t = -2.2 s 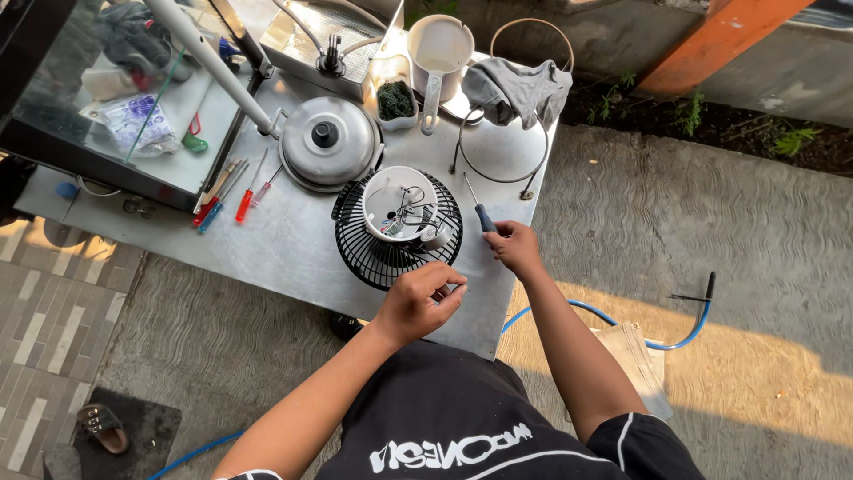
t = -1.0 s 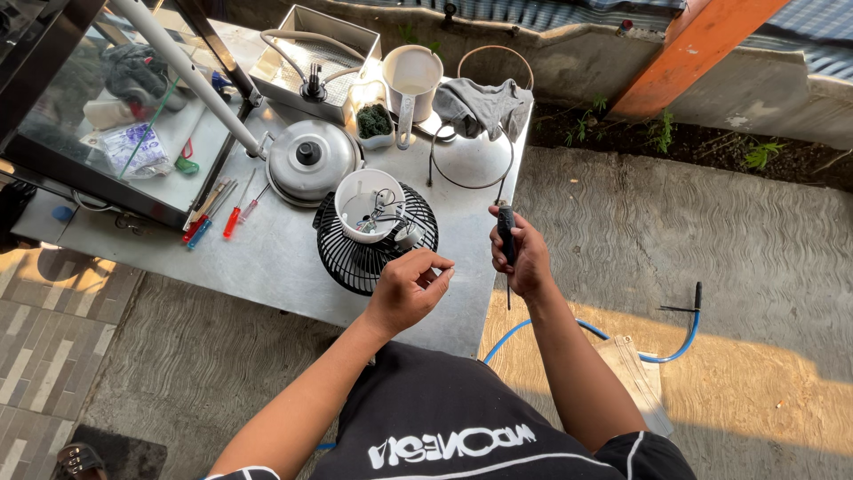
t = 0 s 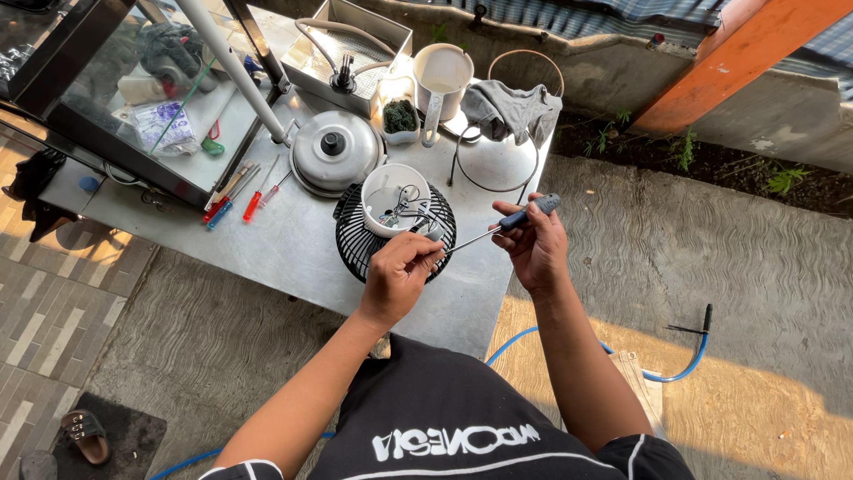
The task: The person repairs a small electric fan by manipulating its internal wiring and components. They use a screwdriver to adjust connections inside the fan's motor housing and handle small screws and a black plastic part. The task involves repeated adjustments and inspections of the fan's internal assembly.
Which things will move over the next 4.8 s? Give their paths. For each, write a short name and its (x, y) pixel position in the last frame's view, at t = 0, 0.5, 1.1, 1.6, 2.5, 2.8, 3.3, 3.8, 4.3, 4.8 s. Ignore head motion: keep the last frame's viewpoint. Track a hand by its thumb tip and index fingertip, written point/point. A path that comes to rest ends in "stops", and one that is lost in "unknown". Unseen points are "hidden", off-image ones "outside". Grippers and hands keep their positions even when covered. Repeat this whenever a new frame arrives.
dark blue-handled screwdriver: (505, 224) (500, 226) (497, 239) (495, 228) (450, 170) (424, 169) (421, 173) (420, 177) (401, 177) (390, 180)
white fan motor housing with black grille: (395, 219) (395, 219) (395, 219) (395, 219) (378, 216) (373, 216) (371, 218) (374, 219) stops
small silver screw: (444, 251) (440, 251) (432, 260) (430, 247) (387, 185) hidden hidden hidden hidden hidden
left hand: (441, 253)/(442, 245) (437, 259)/(437, 251) (431, 264)/(430, 258) (436, 275)/(396, 226) (381, 244)/(382, 165) (374, 245)/(382, 168) (369, 246)/(383, 169) (370, 245)/(385, 170) (383, 253)/(395, 172) (377, 250)/(396, 184)
right hand: (536, 205)/(532, 198) (527, 207)/(530, 201) (504, 228)/(513, 207) (511, 225)/(513, 204) (440, 171)/(462, 146) (410, 172)/(429, 146) (407, 174)/(426, 150) (406, 182)/(431, 152) (418, 184)/(434, 146) (405, 188)/(404, 153)

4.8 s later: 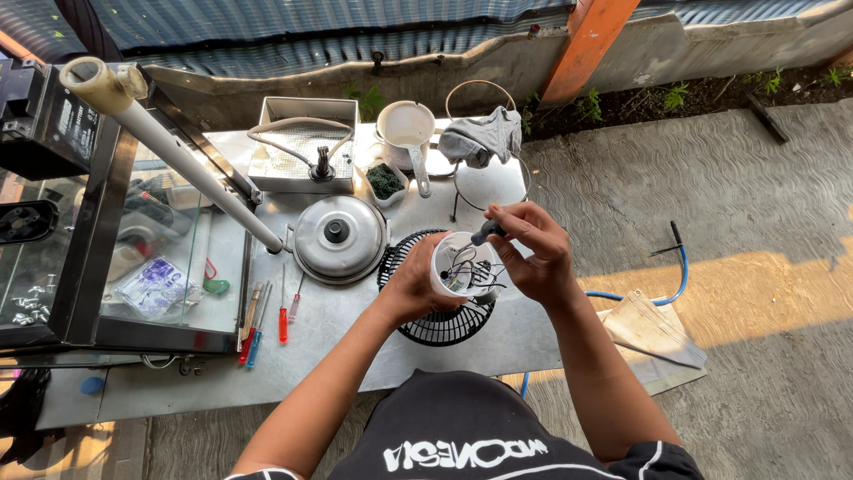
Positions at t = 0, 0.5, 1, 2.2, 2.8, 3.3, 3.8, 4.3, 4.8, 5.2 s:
dark blue-handled screwdriver: (480, 236) (481, 237) (480, 232) (476, 230) (474, 235) (483, 249) (490, 257) (505, 247) (510, 246) (516, 240)
white fan motor housing with black grille: (448, 279) (446, 277) (446, 276) (446, 277) (445, 276) (448, 279) (451, 280) (447, 277) (461, 273) (467, 271)
left hand: (463, 305)/(455, 238) (462, 300)/(452, 234) (460, 300)/(452, 232) (458, 301)/(448, 234) (456, 300)/(446, 234) (467, 306)/(445, 240) (460, 305)/(466, 248) (468, 299)/(478, 245) (491, 300)/(485, 239) (494, 288)/(484, 234)
right hand: (492, 237)/(490, 207) (486, 237)/(488, 207) (499, 228)/(497, 195) (478, 237)/(484, 199) (475, 244)/(478, 213) (492, 269)/(487, 239) (518, 261)/(492, 257) (518, 250)/(505, 243) (532, 248)/(517, 242) (533, 243)/(526, 244)

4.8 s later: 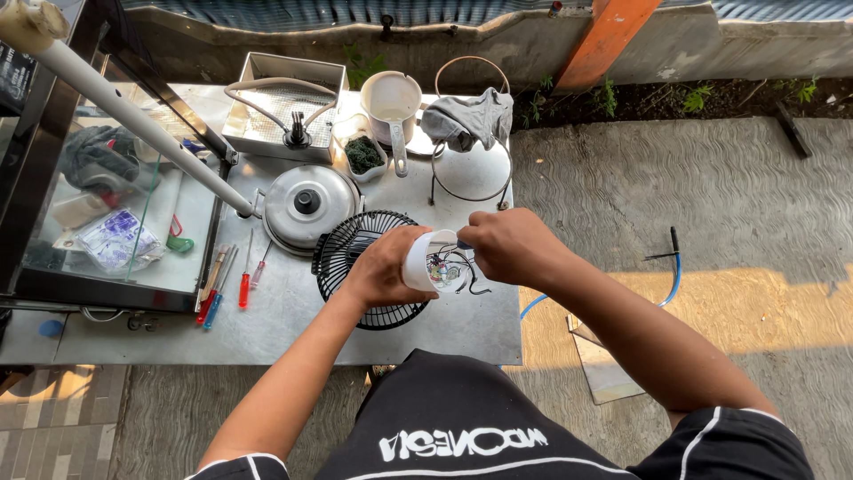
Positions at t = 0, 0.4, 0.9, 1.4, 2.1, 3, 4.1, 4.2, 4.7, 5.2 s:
left hand: (432, 297)/(432, 234) (439, 285)/(433, 229) (442, 282)/(436, 231) (443, 279)/(435, 226) (439, 292)/(435, 239) (437, 290)/(434, 244) (433, 291)/(427, 240) stops
right hand: (483, 250)/(471, 241) (484, 245)/(479, 245) (480, 237)/(477, 231) (487, 239)/(494, 249) (483, 251)/(465, 237) (480, 261)/(469, 249) (471, 254)/(455, 242) (471, 252)/(455, 241) (474, 256)/(472, 237) (467, 254)/(450, 240)

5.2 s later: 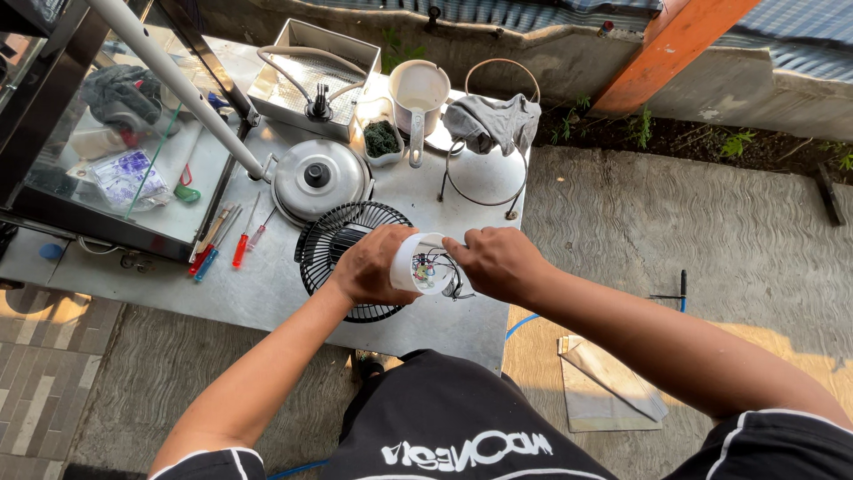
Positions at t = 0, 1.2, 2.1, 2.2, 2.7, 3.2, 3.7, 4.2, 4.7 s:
dark blue-handled screwdriver: (445, 244) (454, 247) (440, 254) (441, 252) (452, 252) (438, 255) (452, 258) (506, 250) (473, 240)
left hand: (417, 285)/(419, 235) (412, 300)/(415, 242) (413, 298)/(413, 241) (414, 296)/(413, 240) (411, 304)/(414, 241) (409, 305)/(409, 244) (412, 312)/(415, 251) (421, 309)/(415, 239) (428, 305)/(404, 239)
right hand: (463, 257)/(449, 239) (454, 256)/(455, 255) (458, 269)/(441, 250) (460, 272)/(446, 257) (457, 263)/(452, 246) (450, 268)/(444, 252) (457, 269)/(444, 259) (514, 267)/(509, 250) (481, 254)/(487, 245)

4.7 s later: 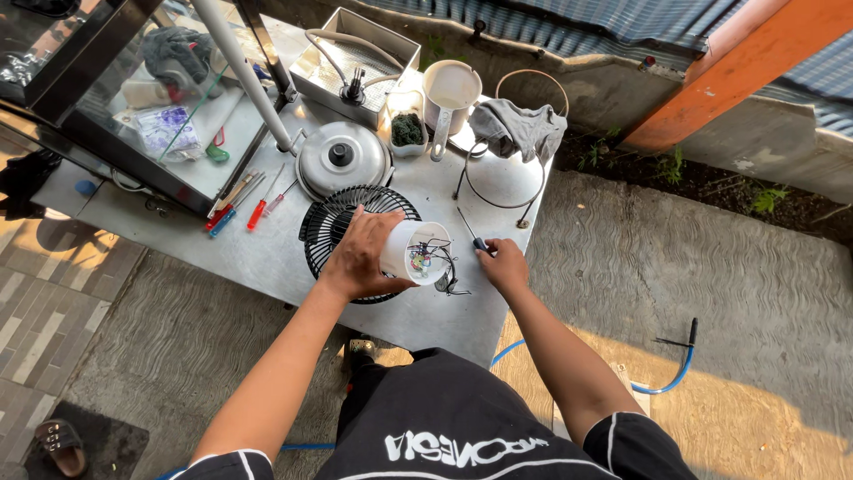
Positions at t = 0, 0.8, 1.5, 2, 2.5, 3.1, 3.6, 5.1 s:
dark blue-handled screwdriver: (476, 240) (449, 221) (449, 221) (449, 221) (449, 221) (449, 221) (449, 221) hidden
white fan motor housing with black grille: (385, 248) (393, 260) (365, 250) (359, 248) (353, 245) (369, 251) (371, 242) (371, 242)
left hand: (414, 284)/(400, 215) (417, 291)/(385, 225) (369, 280)/(341, 205) (349, 270)/(334, 205) (345, 283)/(327, 203) (343, 269)/(337, 211) (338, 275)/(318, 216) outside
right hand: (479, 252)/(487, 244) (414, 287)/(423, 221) (365, 277)/(390, 208) (340, 271)/(375, 207) (328, 268)/(373, 223) (349, 279)/(419, 225) (365, 297)/(423, 232) (130, 238)/(107, 211)

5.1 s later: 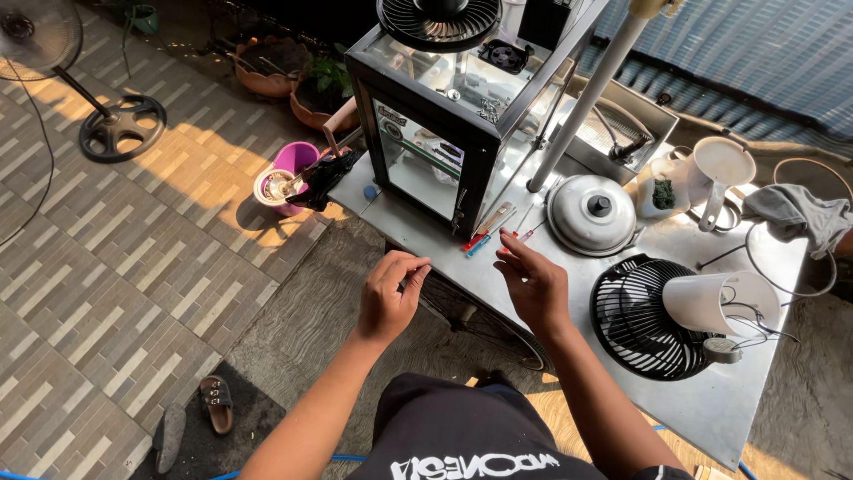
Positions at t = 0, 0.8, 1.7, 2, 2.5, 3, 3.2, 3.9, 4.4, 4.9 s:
dark blue-handled screwdriver: (703, 300) (703, 300) (703, 300) (703, 300) (703, 300) (703, 300) (703, 300) (703, 300) (703, 300) (714, 321)
small silver screw: hidden hidden (490, 94) (496, 93) (528, 137) (595, 281) (653, 352) (753, 366) (802, 314) (833, 303)
left hand: (426, 265)/(424, 261) (477, 132)/(468, 108) (467, 105)/(482, 86) (468, 106)/(480, 83) (482, 147)/(490, 140) (575, 276)/(603, 266) (630, 348)/(662, 343) (736, 369)/(751, 360) (790, 316)/(799, 309) (824, 308)/(831, 302)
right hand: (502, 263)/(503, 237) (517, 118)/(519, 106) (490, 103)/(494, 98) (496, 99)/(500, 97) (530, 143)/(533, 140) (599, 289)/(599, 286) (649, 361)/(646, 359) (741, 441)/(744, 431) (785, 402)/(787, 391) (707, 354)/(721, 321)

